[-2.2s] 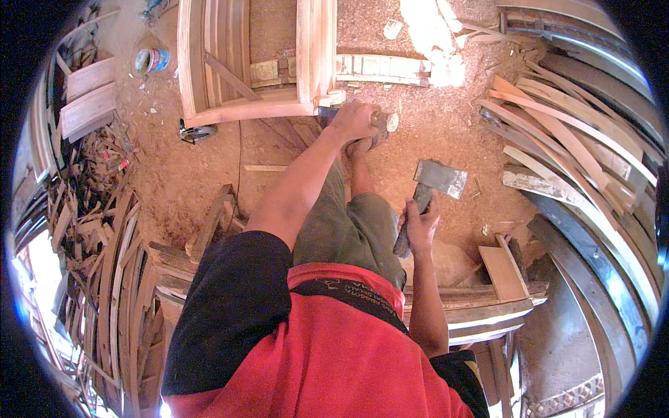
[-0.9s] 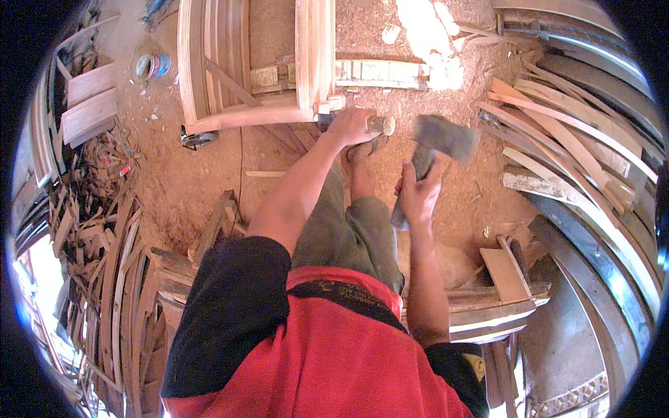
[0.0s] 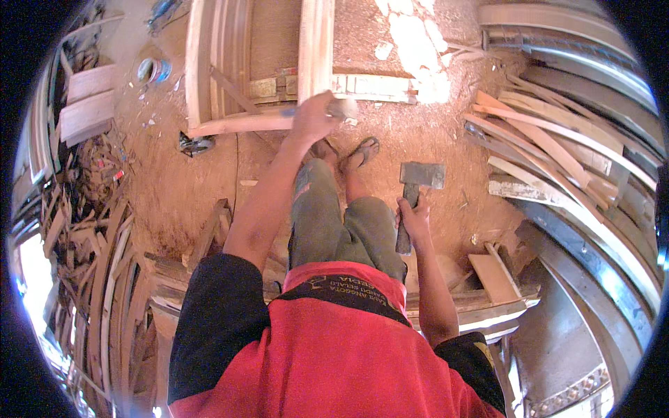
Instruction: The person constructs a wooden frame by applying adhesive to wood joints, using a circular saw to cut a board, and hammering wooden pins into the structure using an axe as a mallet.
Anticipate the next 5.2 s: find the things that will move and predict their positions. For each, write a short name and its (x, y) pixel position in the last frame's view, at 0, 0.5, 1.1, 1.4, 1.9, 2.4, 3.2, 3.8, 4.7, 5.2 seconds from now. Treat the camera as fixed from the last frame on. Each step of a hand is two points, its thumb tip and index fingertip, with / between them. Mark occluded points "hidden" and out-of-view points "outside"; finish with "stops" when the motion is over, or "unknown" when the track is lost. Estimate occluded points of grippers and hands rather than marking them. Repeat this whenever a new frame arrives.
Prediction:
short-handled steel axe: (414, 191) (350, 164) (168, 141) (138, 142) (102, 158) (114, 150) (113, 146) (113, 148) (125, 146) (125, 141)
wooden-handled chisel: (320, 109) (174, 204) (161, 143) (166, 142) (164, 141) (167, 139) (164, 140) (157, 142) (172, 133) (171, 131)
left hand: (335, 115)/(329, 101) (159, 195)/(162, 199) (157, 132)/(157, 135) (163, 131)/(163, 134) (161, 131)/(160, 132) (164, 130)/(164, 130) (161, 131)/(161, 133) (152, 130)/(152, 129) (167, 120)/(167, 119) (167, 120)/(167, 118)
right hand: (400, 198)/(406, 199) (341, 179)/(349, 176) (168, 159)/(174, 148) (138, 157)/(143, 145) (104, 166)/(103, 154) (118, 155)/(115, 144) (116, 154)/(116, 141) (115, 157)/(116, 144) (126, 147)/(124, 137) (127, 142)/(124, 133)

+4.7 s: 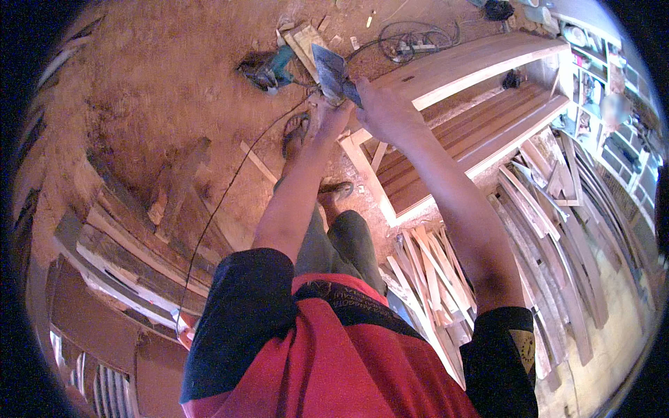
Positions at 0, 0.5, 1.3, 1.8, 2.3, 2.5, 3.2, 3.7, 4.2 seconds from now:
short-handled steel axe: (344, 87) (349, 81) (417, 221) (367, 295) (364, 297) (377, 285) (448, 248) (504, 220) (549, 192)
wooden-handled chisel: (330, 107) (334, 106) (285, 176) (263, 212) (418, 244) (416, 235) (501, 177) (519, 169) (567, 156)
left hand: (349, 94)/(342, 85) (350, 95)/(345, 86) (304, 131)/(290, 114) (291, 209)/(280, 188) (417, 255)/(417, 238) (415, 245)/(417, 230) (497, 181)/(496, 171) (519, 174)/(520, 165) (565, 163)/(566, 155)
right hand: (355, 105)/(365, 87) (359, 100)/(367, 78) (408, 237)/(420, 225) (359, 304)/(360, 304) (351, 307)/(350, 307) (361, 299)/(359, 298) (435, 246)/(434, 246) (483, 220)/(481, 219) (545, 196)/(546, 193)

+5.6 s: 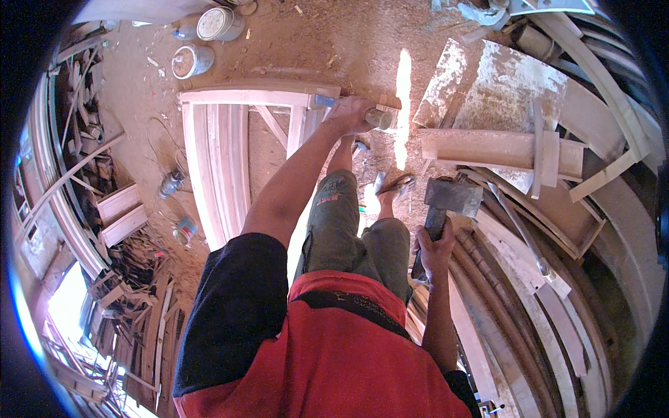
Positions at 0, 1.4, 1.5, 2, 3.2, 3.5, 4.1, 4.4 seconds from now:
short-handled steel axe: (440, 213) (402, 144) (411, 146) (398, 140) (417, 179) (446, 189) (383, 151) (390, 158)
wooden-handled chisel: (353, 111) (346, 109) (345, 108) (343, 105) (344, 115) (340, 120) (333, 114) (340, 113)
left hand: (371, 125)/(372, 108) (365, 124)/(365, 109) (363, 123)/(363, 108) (365, 122)/(365, 106) (361, 130)/(362, 115) (355, 136)/(356, 122) (354, 128)/(356, 112) (355, 129)/(357, 115)
right hand: (419, 227)/(429, 221) (383, 156)/(400, 146) (384, 154)/(402, 146) (383, 155)/(393, 148) (397, 193)/(405, 188) (412, 184)/(433, 181) (374, 168)/(394, 156) (372, 168)/(393, 157)

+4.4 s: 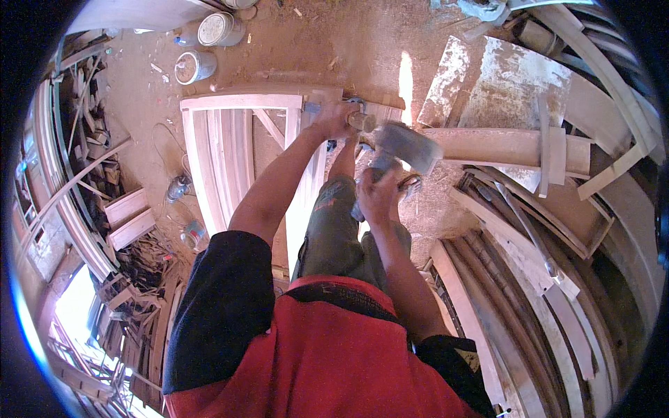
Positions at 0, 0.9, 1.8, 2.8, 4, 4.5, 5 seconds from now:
short-handled steel axe: (389, 159) (446, 219) (466, 20) (162, 9) (114, 96) (117, 116) (120, 117)
wooden-handled chisel: (338, 115) (333, 158) (255, 111) (151, 160) (154, 122) (153, 119) (157, 124)
left hand: (354, 130)/(355, 117) (365, 175)/(367, 155) (264, 98)/(257, 102) (144, 146)/(151, 150) (150, 113)/(154, 114) (149, 112)/(152, 111) (153, 115)/(158, 115)
right hand: (371, 170)/(392, 158) (433, 239)/(444, 228) (468, 45)/(477, 35) (168, 4)/(166, 4) (111, 94)/(115, 89) (116, 111)/(117, 108) (119, 113)/(120, 108)

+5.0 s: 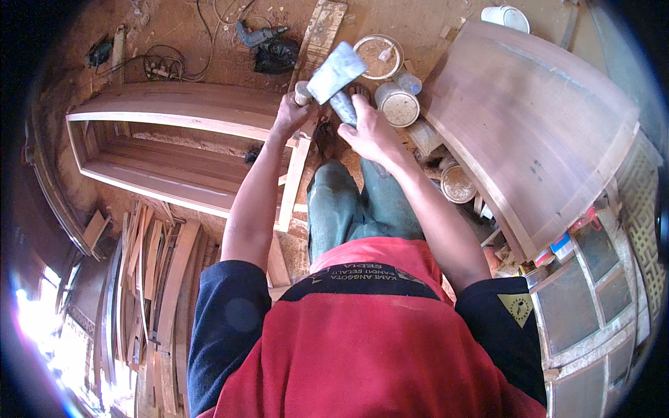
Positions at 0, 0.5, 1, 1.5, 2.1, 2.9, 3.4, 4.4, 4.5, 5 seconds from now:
short-handled steel axe: (341, 94) (382, 85) (380, 87) (348, 103) (377, 107) (396, 240) (411, 281) (489, 293) stops
wooden-handled chisel: (300, 102) (309, 104) (311, 103) (318, 109) (316, 108) (255, 195) (279, 174) (432, 290) (448, 297) (492, 290)
left hand: (316, 104)/(313, 100) (323, 99)/(318, 99) (327, 102)/(323, 101) (333, 107)/(329, 102) (332, 109)/(327, 102) (263, 201)/(254, 191) (287, 180)/(282, 167) (437, 292)/(436, 284) (456, 299)/(454, 289) (400, 257)/(396, 249)
right hand: (342, 122)/(355, 104) (376, 113)/(387, 99) (373, 116)/(385, 104) (350, 127)/(359, 97) (376, 134)/(386, 118) (380, 248)/(390, 245) (401, 277)/(409, 275) (444, 307)/(454, 292) (441, 307)/(452, 293) (482, 294)/(489, 290)

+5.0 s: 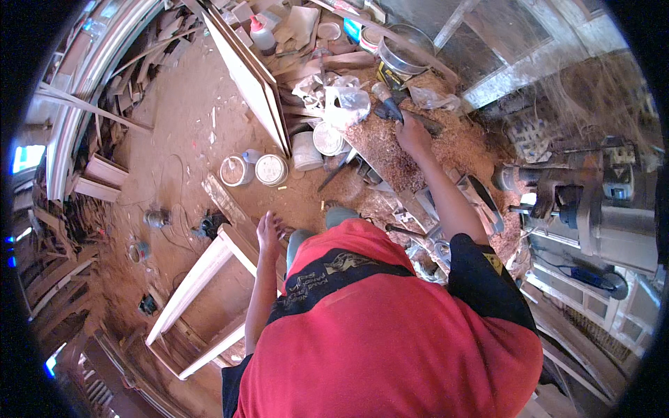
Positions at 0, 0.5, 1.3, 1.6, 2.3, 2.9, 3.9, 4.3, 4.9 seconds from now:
left hand: (269, 212)/(276, 213) (283, 265)/(285, 267) (311, 317)/(316, 314) (329, 333)/(329, 329) (323, 332)/(321, 331) (249, 276)/(249, 279) (182, 251)/(187, 253) (155, 263)/(158, 265) (162, 260)/(167, 262)
right hand: (397, 123)/(402, 112) (400, 108)/(397, 98) (321, 165)/(318, 146) (310, 278)/(299, 274) (301, 250)/(305, 244) (232, 156)/(240, 149) (195, 142)/(197, 141) (144, 163)/(145, 164) (123, 194)/(125, 194)

